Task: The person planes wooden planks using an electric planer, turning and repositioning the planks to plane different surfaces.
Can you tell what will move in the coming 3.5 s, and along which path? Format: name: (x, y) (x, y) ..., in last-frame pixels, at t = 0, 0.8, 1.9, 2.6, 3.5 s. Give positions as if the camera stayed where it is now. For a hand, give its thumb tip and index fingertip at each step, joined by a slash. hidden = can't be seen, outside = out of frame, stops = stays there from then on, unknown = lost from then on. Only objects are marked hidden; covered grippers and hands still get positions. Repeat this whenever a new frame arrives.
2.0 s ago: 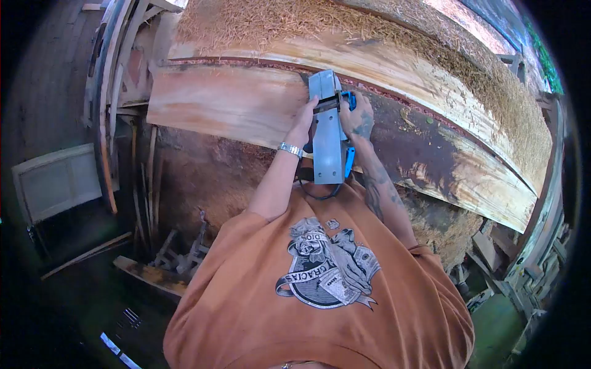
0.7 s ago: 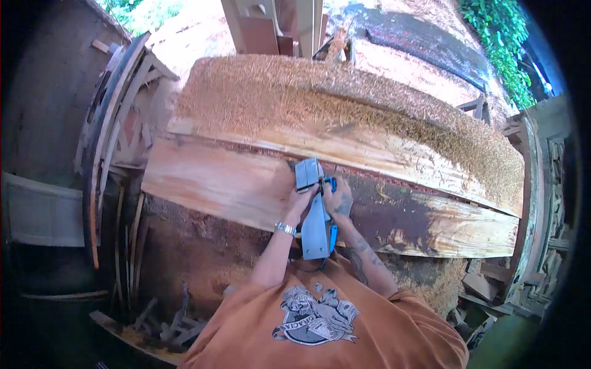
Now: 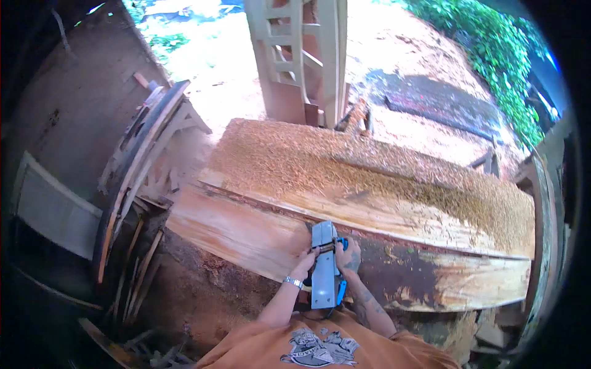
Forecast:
blue and grey electric planer: (326, 264) (326, 267) (326, 269) (434, 333) (500, 359)
left hand: (319, 250)/(322, 252) (315, 252)/(319, 251) (284, 267)/(278, 253) (335, 280)/(321, 268) (502, 304)/(507, 293)
right hand: (341, 243)/(346, 238) (341, 243)/(347, 237) (344, 283)/(339, 281) (434, 341)/(437, 336) unknown

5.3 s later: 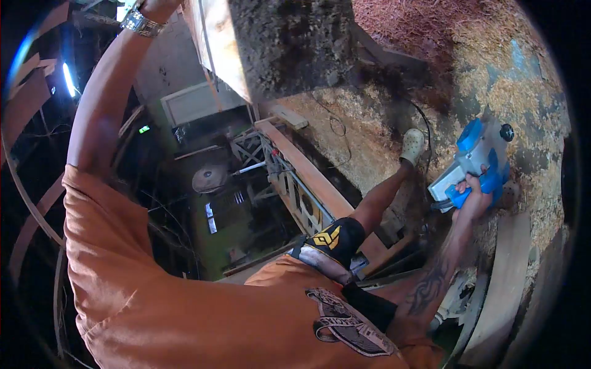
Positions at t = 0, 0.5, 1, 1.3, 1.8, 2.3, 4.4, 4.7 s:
blue and grey electric planer: hidden (487, 174) (488, 169) (489, 180) (477, 196) (480, 184) hidden (510, 188)

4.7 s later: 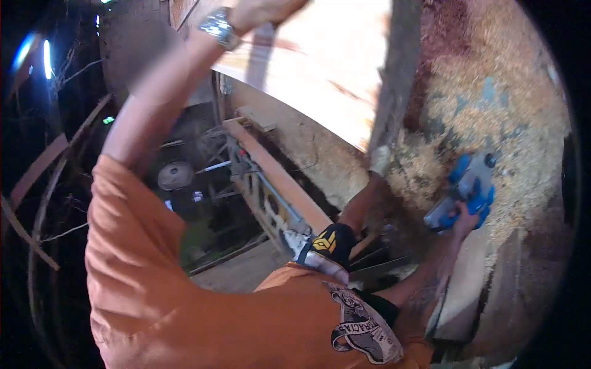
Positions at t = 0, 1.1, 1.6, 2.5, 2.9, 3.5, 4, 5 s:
blue and grey electric planer: (464, 192) (224, 307) hidden (55, 243) (80, 162) (125, 99) (151, 81) (164, 60)
black power cord: (404, 163) (404, 163) (404, 163) (404, 163) (375, 173) (284, 163) (244, 137) (209, 89)
left hand: outside (219, 39)/(204, 12) (308, 165)/(288, 144) (392, 189)/(360, 141) (281, 197)/(282, 189) (218, 182)/(220, 180) (203, 156)/(205, 156) (180, 104)/(181, 105)
right hand: (459, 204)/(470, 195) outside unknown

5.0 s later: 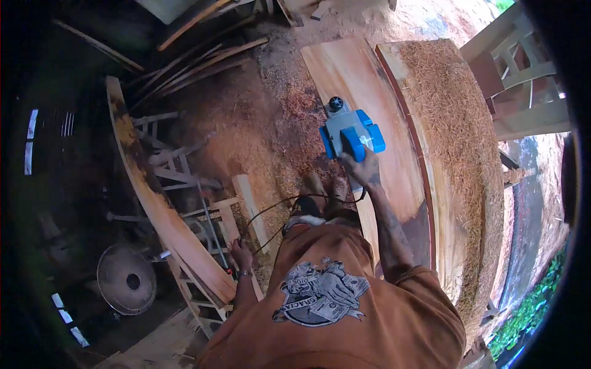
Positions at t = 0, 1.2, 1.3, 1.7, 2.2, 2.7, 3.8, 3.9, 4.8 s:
blue and grey electric planer: (350, 135) (308, 48) (307, 44) (307, 44) (320, 77) (306, 40) (376, 299) (372, 317) outside
black power cord: (277, 204) (280, 140) (279, 139) (274, 125) (281, 141) (280, 129) (318, 189) (324, 200) (342, 344)
left hand: (243, 239)/(243, 240) (248, 176)/(251, 183) (248, 172)/(252, 179) (245, 161)/(249, 167) (257, 165)/(261, 173) (251, 161)/(257, 169) (307, 173)/(306, 172) (316, 185)/(314, 182) (360, 305)/(355, 296)
right hand: (345, 159)/(354, 150) (307, 67)/(312, 62) (305, 61)/(310, 58) (305, 64)/(314, 57) (321, 101)/(325, 96) (305, 57)/(310, 54) (365, 304)/(370, 305) (362, 321)/(366, 321) outside

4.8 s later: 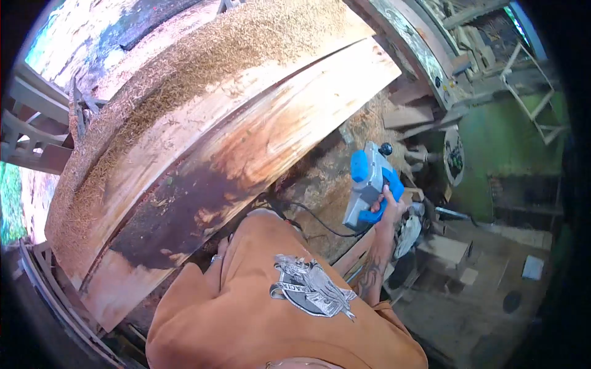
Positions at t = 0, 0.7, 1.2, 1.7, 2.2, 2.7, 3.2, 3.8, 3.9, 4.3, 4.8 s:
blue and grey electric planer: (371, 185) (362, 79) (354, 79) (347, 79) (347, 79) (351, 77) (356, 80) (421, 102) (429, 100) (445, 92) (436, 66)
black power cord: (309, 213) (309, 136) (295, 126) (288, 136) (282, 149) (283, 157) (305, 151) (368, 154) (377, 151) (408, 101) (426, 73)
left hand: (232, 235)/(230, 241) (289, 215)/(290, 218) (290, 210)/(293, 215) (279, 219)/(282, 224) (279, 216)/(280, 221) (277, 222)/(277, 229) (291, 238)/(289, 243) (359, 187)/(357, 194) (366, 181)/(363, 188) (385, 145)/(381, 151) (416, 113)/(412, 116)
right hand: (387, 187)/(386, 188) (384, 93)/(383, 96) (372, 95)/(368, 93) (338, 106)/(346, 100) (354, 99)/(342, 99) (354, 101)/(346, 101) (356, 110)/(357, 101) (425, 114)/(421, 112) (433, 113)/(428, 111) (446, 102)/(443, 101) (439, 74)/(436, 73)

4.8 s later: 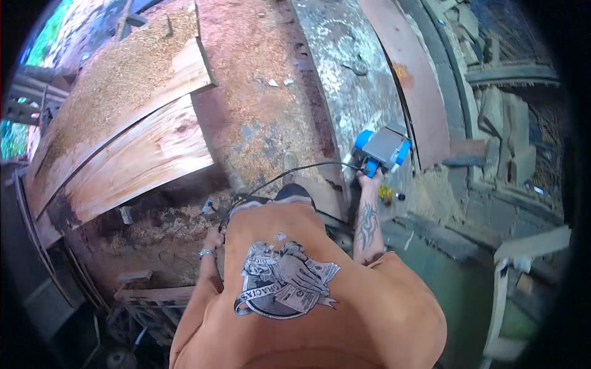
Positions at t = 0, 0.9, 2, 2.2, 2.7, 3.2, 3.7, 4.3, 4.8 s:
blue and grey electric planer: (382, 149) (387, 135) (145, 154) (143, 158) (151, 146) (150, 144) (143, 144) (151, 146) (154, 144)
black power cord: (291, 171) (271, 173) (187, 198) stops
left hand: (223, 228)/(221, 228) (241, 217)/(239, 217) (136, 221)/(136, 217) (121, 183)/(132, 178) (128, 150)/(134, 150) (132, 143)/(128, 142) (130, 133)/(123, 132) (133, 125)/(124, 128) (139, 137)/(121, 135)
right hand: (379, 167)/(373, 162) (383, 150)/(377, 148) (148, 172)/(153, 177) (143, 174)/(148, 178) (165, 170)/(166, 179) (242, 162)/(236, 169) (280, 186)/(277, 189) (280, 193)/(277, 196) (298, 219)/(295, 217)

